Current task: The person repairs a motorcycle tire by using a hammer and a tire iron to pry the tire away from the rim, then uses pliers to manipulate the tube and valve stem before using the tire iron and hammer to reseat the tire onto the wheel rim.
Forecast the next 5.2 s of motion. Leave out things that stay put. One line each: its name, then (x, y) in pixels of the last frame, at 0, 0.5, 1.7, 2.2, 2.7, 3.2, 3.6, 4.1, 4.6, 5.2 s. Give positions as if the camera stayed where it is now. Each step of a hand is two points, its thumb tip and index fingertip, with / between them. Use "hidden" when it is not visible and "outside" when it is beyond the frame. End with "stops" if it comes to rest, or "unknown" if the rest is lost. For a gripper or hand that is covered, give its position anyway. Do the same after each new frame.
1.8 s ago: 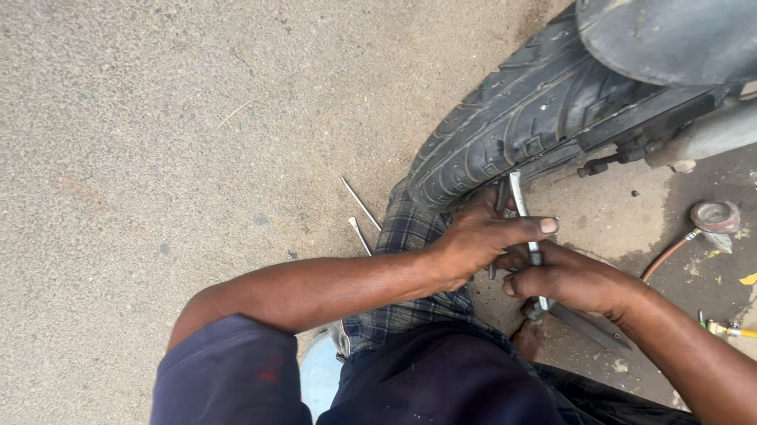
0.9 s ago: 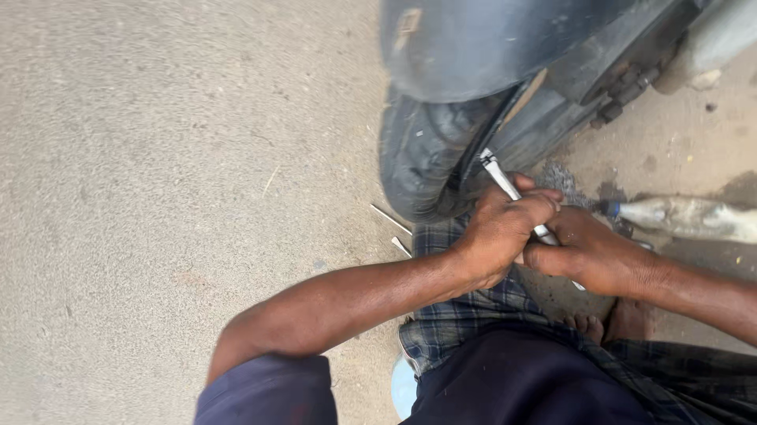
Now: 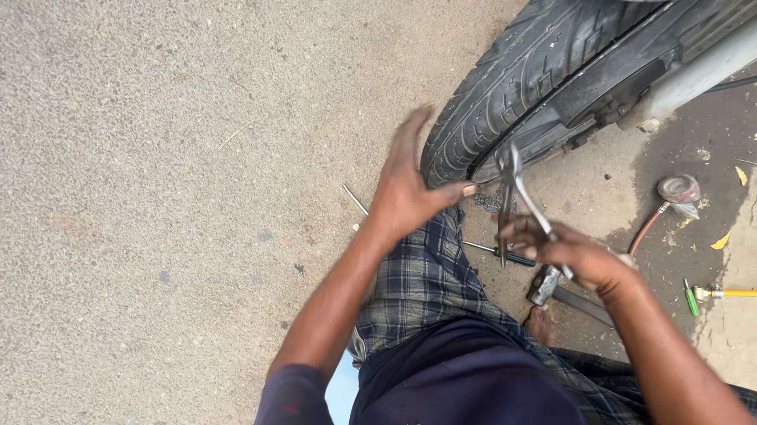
metal pliers: (518, 207) (490, 284) (486, 263) stops
dark green-handled screwdriver: (506, 254) (506, 254) (593, 246) (603, 246) (623, 246) (422, 244) (358, 244) (355, 264) stops
blue-handled screwdriver: (356, 199) (356, 199) (356, 199) (356, 199) (356, 199) (356, 199) (356, 199) (342, 209) (319, 213) (400, 275)
wooden-handled hammer: (570, 299) (570, 299) (570, 299) (570, 299) (576, 287) (561, 287) (584, 289) (565, 277) (564, 276) (570, 281)
motorcycle wheel with tire: (538, 89) (531, 129) (495, 129) (462, 157) stops
left hand: (471, 190)/(420, 113) (473, 189)/(464, 129) (463, 202)/(414, 141) (535, 300)/(551, 284) (529, 256)/(542, 256) (469, 193)/(488, 190) (348, 241)/(344, 244) (344, 220)/(348, 214) (318, 213)/(315, 206) (356, 280)/(367, 260)
right hand: (529, 257)/(506, 234) (510, 279)/(507, 262) (574, 265)/(572, 244) (498, 258)/(479, 241) (544, 286)/(547, 281) (533, 279)/(537, 274) (533, 279)/(539, 272) (543, 273)/(553, 272) (544, 276)/(553, 268) (547, 279)/(553, 264)

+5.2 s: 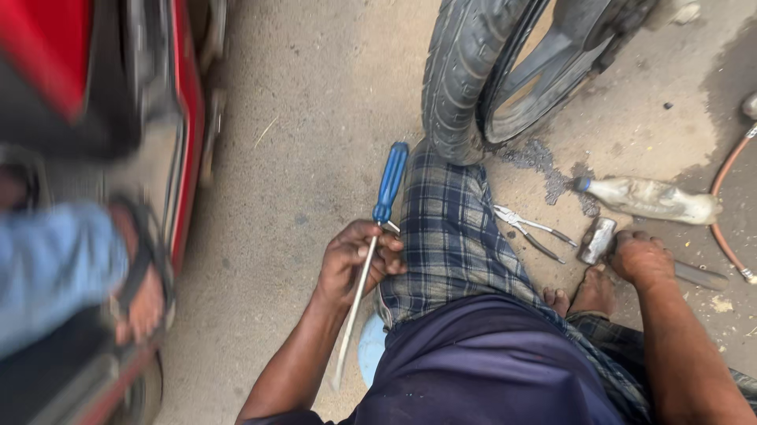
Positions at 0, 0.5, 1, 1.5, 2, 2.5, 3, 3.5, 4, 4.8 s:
blue-handled screwdriver: (375, 240) (504, 327) (506, 239) (371, 298) (360, 240) (353, 303) (394, 358) (400, 334) (392, 269) (363, 246)
wooden-handled hammer: (636, 254) (665, 292) (665, 292) (665, 292) (606, 259) (592, 371) outside outside outside outside
left hand: (372, 253)/(381, 232) (484, 301)/(469, 271) (542, 336)/(521, 290) (447, 341)/(421, 274) (476, 308)/(440, 270) (461, 315)/(427, 260) (459, 273)/(424, 235) (463, 269)/(428, 234) (471, 253)/(437, 226) (444, 209)/(421, 191)
right hand: (612, 252)/(621, 236) (517, 202)/(532, 142) (469, 116)/(478, 81) (578, 177)/(582, 156) (611, 241)/(631, 217) (630, 230)/(648, 191) (487, 403)/(449, 359) (503, 372)/(450, 320) (505, 381)/(445, 335) (450, 340)/(398, 287)

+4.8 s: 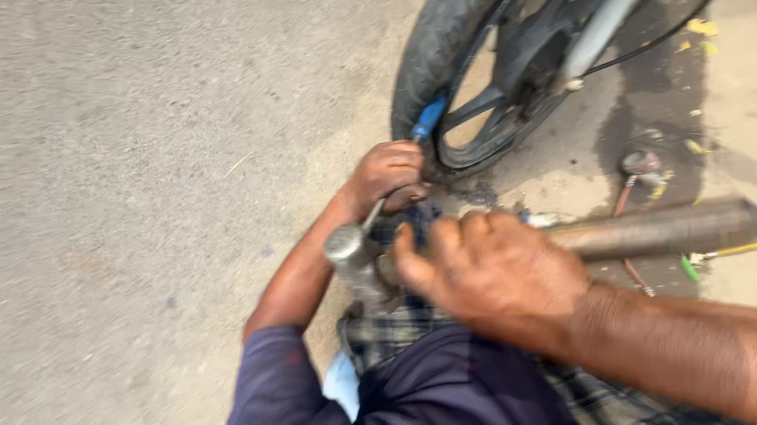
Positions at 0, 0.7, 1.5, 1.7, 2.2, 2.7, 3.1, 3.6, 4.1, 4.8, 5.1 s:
blue-handled screwdriver: (405, 163) (418, 188) (419, 213) (418, 205) (422, 204) (422, 206) (421, 200) (422, 209) (416, 203) (421, 274) (494, 266)
wooden-handled hammer: (485, 250) (529, 317) (567, 343) (636, 331) (639, 354) (586, 305) (604, 290) (641, 365) (577, 289) (554, 299) (538, 318)
left hand: (433, 195)/(415, 188) (436, 160)/(451, 143) (459, 203)/(451, 183) (456, 191)/(447, 174) (462, 186)/(445, 172) (462, 183)/(444, 172) (460, 185)/(443, 175) (457, 193)/(444, 180) (460, 190)/(441, 179) (456, 263)/(453, 268) (495, 281)/(494, 282)
right hand: (450, 267)/(410, 228) (494, 378)/(459, 310) (498, 392)/(480, 360) (504, 385)/(492, 350) (504, 389)/(458, 336) (489, 362)/(475, 320) (504, 332)/(465, 290) (509, 366)/(473, 307) (503, 354)/(471, 296) (532, 303)/(538, 287) (477, 322)/(481, 315)

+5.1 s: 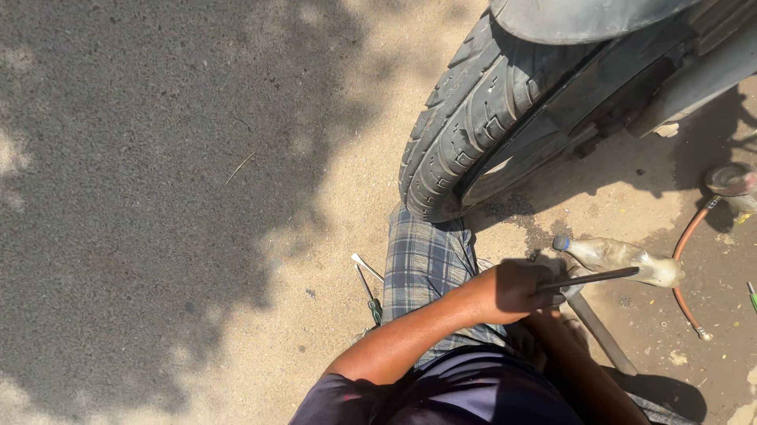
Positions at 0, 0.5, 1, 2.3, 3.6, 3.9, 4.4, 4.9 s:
metal pliers: (550, 284) (575, 294) (485, 205) (504, 224) (505, 199) (510, 201) (502, 209) (504, 219)
blue-handled screwdriver: (556, 283) (545, 218) (508, 279) stops
left hand: (555, 302)/(552, 297) (554, 252)/(533, 238) (480, 207)/(498, 206) (488, 214)/(510, 214) (525, 198)/(516, 228) (529, 196)/(513, 228) (504, 197)/(510, 208) (500, 214)/(505, 205)
right hand: (520, 293)/(526, 282) (567, 326)/(557, 312) (498, 279)/(471, 243) (513, 286)/(510, 276) (552, 252)/(512, 263) (553, 243)/(510, 247) (534, 254)/(501, 237) (520, 256)/(499, 243)

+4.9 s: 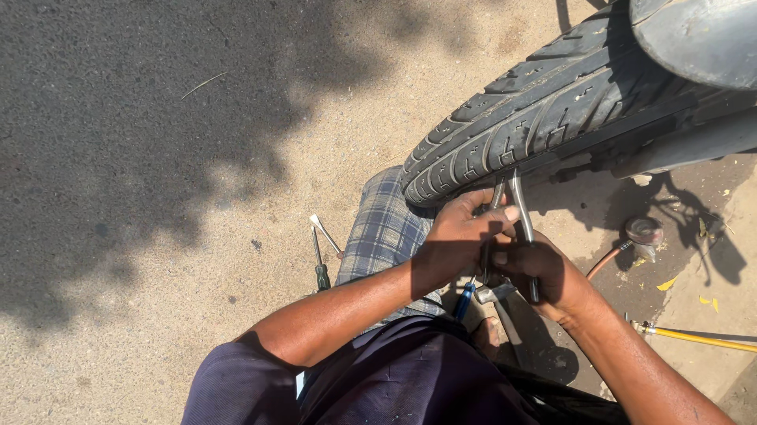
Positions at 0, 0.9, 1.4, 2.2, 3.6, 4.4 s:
metal pliers: (512, 220) (528, 210) (525, 192) (494, 194) hidden (475, 181)
motorcycle wheel with tire: (544, 124) (539, 122) (531, 116) (590, 73) (528, 85) (565, 93)
left hand: (512, 214)/(506, 201) (484, 98)/(494, 105) (474, 80)/(486, 89) (450, 24)/(465, 6) (403, 189)/(391, 171) (495, 192)/(480, 195)
right hand: (502, 257)/(478, 233) (523, 247)/(497, 197) (537, 233)/(479, 190) (504, 247)/(482, 229) (488, 257)/(489, 245) (470, 212)/(483, 194)

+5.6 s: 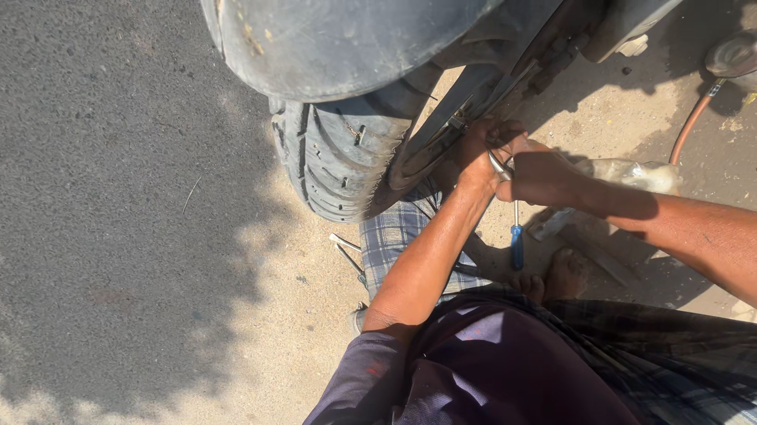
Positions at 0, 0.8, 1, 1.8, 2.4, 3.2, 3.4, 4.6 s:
metal pliers: (497, 163) (493, 152) (511, 128) (563, 103) (575, 116) (480, 150) (448, 182) (431, 185)
motorcycle wheel with tire: (390, 136) (390, 136) (390, 136) (390, 136) (390, 136) (390, 136) (349, 150) (514, 141)
left hand: (492, 121)/(501, 124) (500, 121)/(520, 119) (500, 118)/(516, 109) (541, 86)/(551, 85) (549, 80)/(565, 80) (334, 178)/(340, 164) (308, 150)/(332, 121) (496, 196)/(495, 161)
right hand: (503, 193)/(516, 163) (519, 173)/(522, 148) (531, 143)/(525, 118) (546, 124)/(541, 92) (564, 142)/(554, 107) (492, 139)/(473, 138) (459, 178)/(439, 168) (441, 226)/(426, 206)

